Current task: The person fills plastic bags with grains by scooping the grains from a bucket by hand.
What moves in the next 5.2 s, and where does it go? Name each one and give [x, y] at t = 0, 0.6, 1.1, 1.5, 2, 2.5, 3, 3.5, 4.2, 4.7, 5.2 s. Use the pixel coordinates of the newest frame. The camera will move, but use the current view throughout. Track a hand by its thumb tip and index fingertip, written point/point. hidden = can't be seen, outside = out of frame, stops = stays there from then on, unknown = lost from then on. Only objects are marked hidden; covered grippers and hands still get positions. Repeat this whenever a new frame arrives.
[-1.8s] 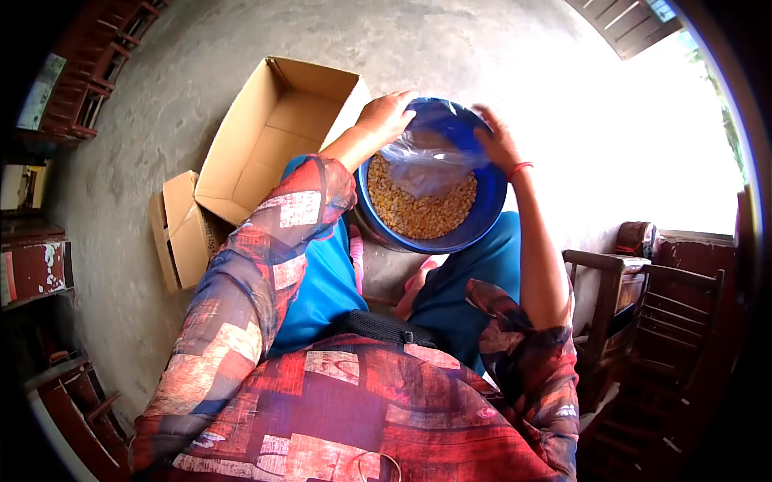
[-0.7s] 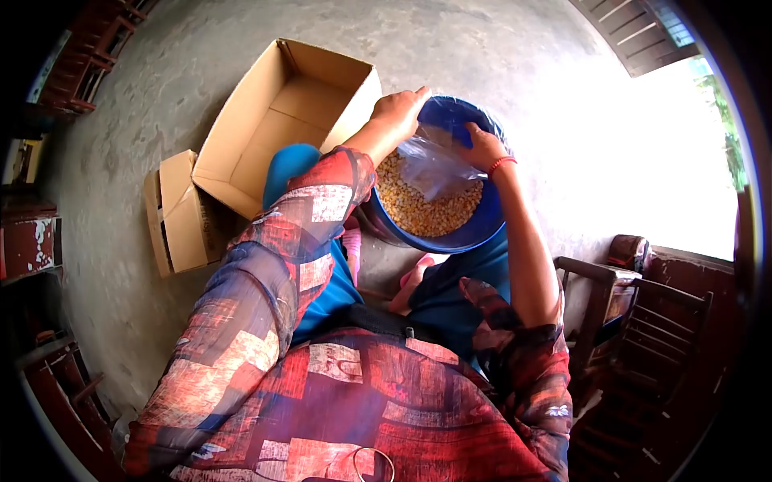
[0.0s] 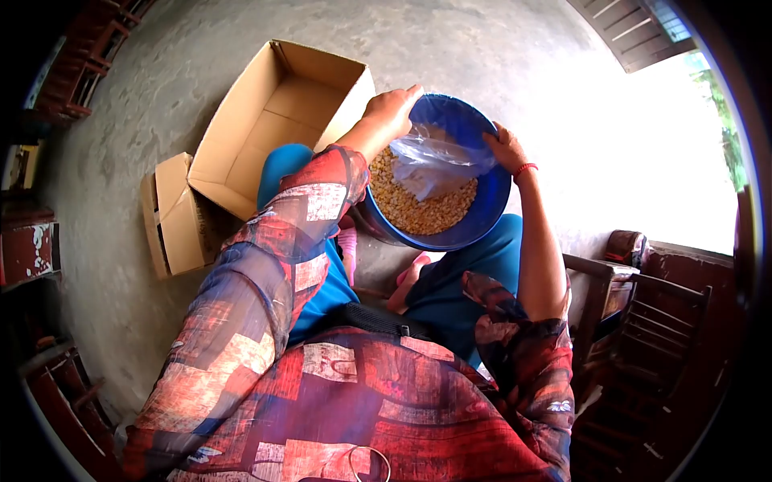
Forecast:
clear plastic bag: [438, 151] [436, 142] stops
right hand: [483, 135]/[484, 128] [425, 143]/[417, 122] [424, 146]/[427, 121] [417, 165]/[408, 161] [428, 144]/[424, 132] [392, 189]/[379, 180] [407, 228]/[407, 225] [414, 213]/[409, 213] [486, 124]/[492, 101] [485, 130]/[483, 126] [488, 128]/[486, 124]

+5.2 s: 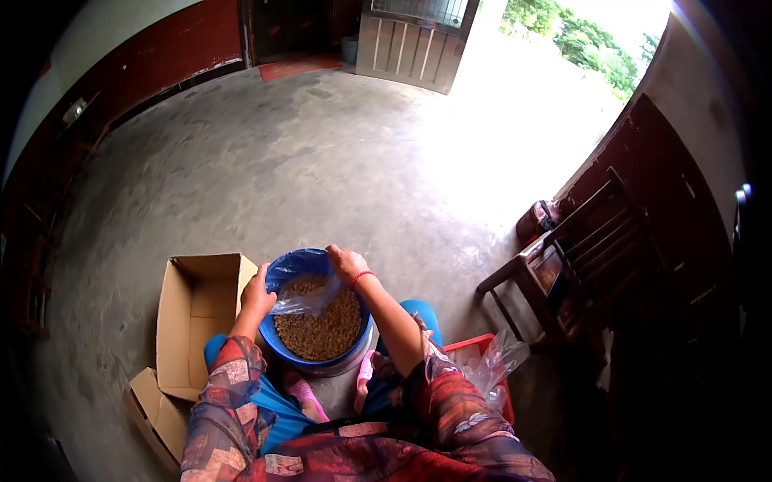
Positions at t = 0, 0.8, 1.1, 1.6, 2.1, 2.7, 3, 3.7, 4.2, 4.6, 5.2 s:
left hand: [271, 292]/[267, 262] [272, 290]/[268, 267] [273, 290]/[267, 266] [272, 292]/[266, 268] [272, 291]/[267, 268] [274, 292]/[266, 266] [274, 291]/[265, 266] [272, 291]/[267, 269] [272, 292]/[267, 267] [274, 291]/[266, 267] [283, 281]/[283, 256]
right hand: [331, 254]/[330, 251] [335, 260]/[328, 250] [330, 266]/[324, 246] [327, 338]/[327, 336] [317, 353]/[323, 354] [289, 279]/[283, 284] [290, 312]/[288, 317] [322, 358]/[324, 354] [302, 324]/[305, 328] [309, 270]/[302, 259] [334, 258]/[321, 244]

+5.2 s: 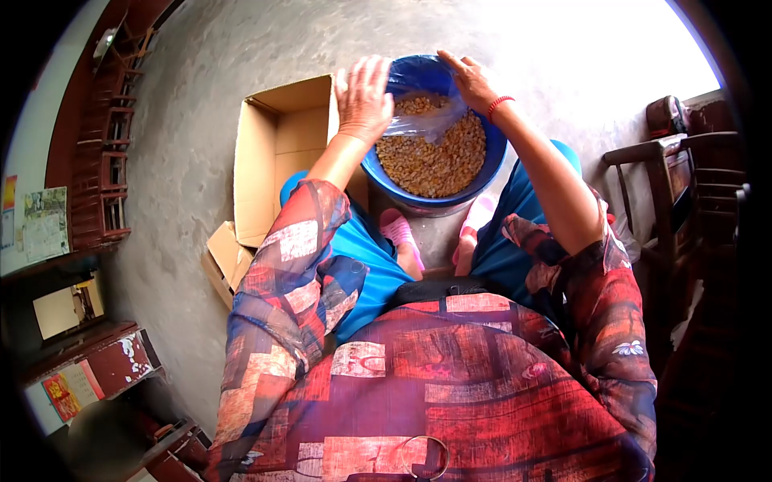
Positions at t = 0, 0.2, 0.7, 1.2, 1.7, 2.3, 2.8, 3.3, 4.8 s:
left hand: [389, 92]/[388, 61] [435, 114]/[416, 101] [435, 149]/[421, 140] [363, 99]/[363, 64] [376, 109]/[359, 94] [368, 101]/[354, 94] [367, 104]/[356, 97] stops
right hand: [457, 71]/[439, 52] [459, 72]/[439, 53] [458, 73]/[440, 51] [457, 73]/[439, 54] [458, 73]/[441, 52] [433, 181]/[427, 179] [422, 188]/[426, 189] [383, 125]/[386, 135] [411, 188]/[418, 185]

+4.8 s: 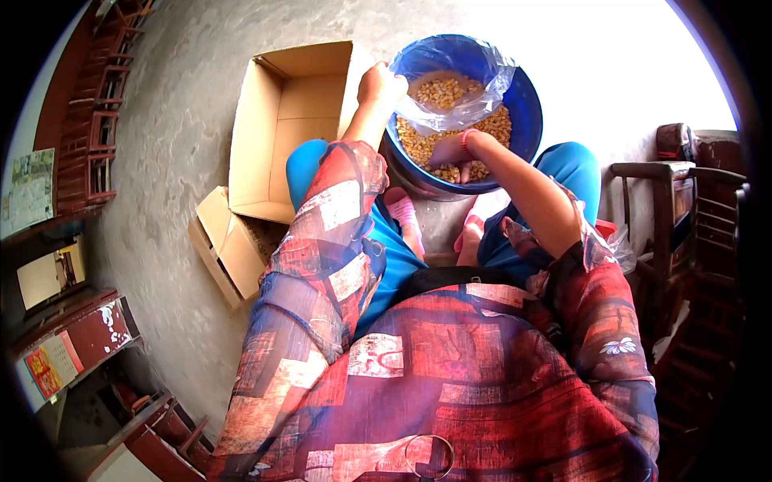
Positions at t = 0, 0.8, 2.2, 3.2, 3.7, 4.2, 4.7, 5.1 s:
clear plastic bag: [451, 88] [443, 92] [445, 84] [444, 74] [448, 72] [447, 76] stops
left hand: [397, 78]/[387, 68] [395, 77]/[387, 66] [406, 76]/[382, 55] [435, 128]/[435, 123] [442, 103]/[441, 100] [434, 120]/[438, 113] [432, 130]/[440, 123] [434, 134]/[438, 125]
right hand: [432, 170]/[436, 168] [444, 83]/[436, 74] [433, 148]/[438, 150] [457, 117]/[466, 125] [455, 125]/[449, 105] [440, 158]/[433, 156] [450, 114]/[462, 128] [440, 65]/[438, 69]

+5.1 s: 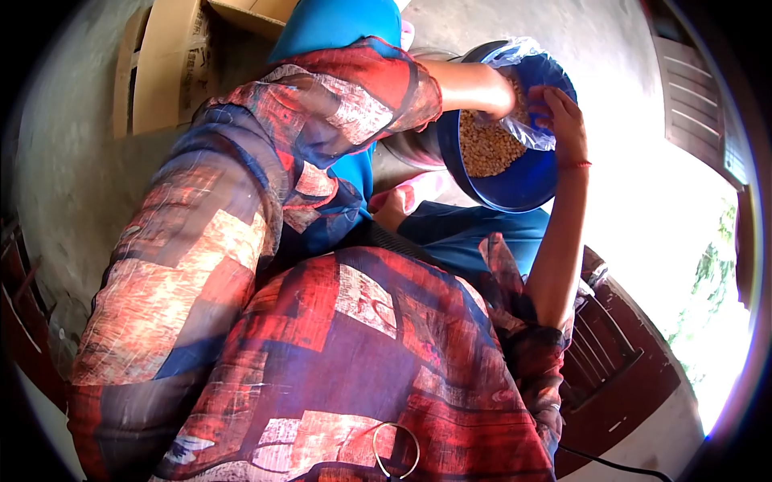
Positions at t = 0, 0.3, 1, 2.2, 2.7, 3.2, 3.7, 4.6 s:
right hand: [550, 89]/[540, 85] [479, 138]/[472, 139] [455, 140]/[453, 135] [547, 114]/[541, 104] [465, 143]/[464, 138] [458, 138]/[457, 139] [542, 121]/[535, 131] [475, 144]/[477, 141]

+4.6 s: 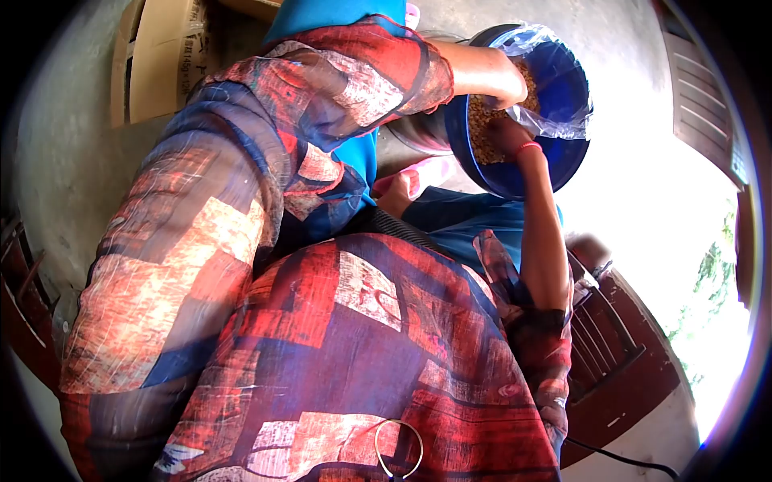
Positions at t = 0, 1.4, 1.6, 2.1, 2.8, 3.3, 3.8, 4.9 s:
right hand: [483, 129]/[485, 127] [559, 76]/[547, 77] [510, 117]/[501, 124] [453, 113]/[453, 112] [487, 120]/[484, 130] [565, 91]/[554, 79] [470, 128]/[463, 123] [519, 118]/[513, 130]

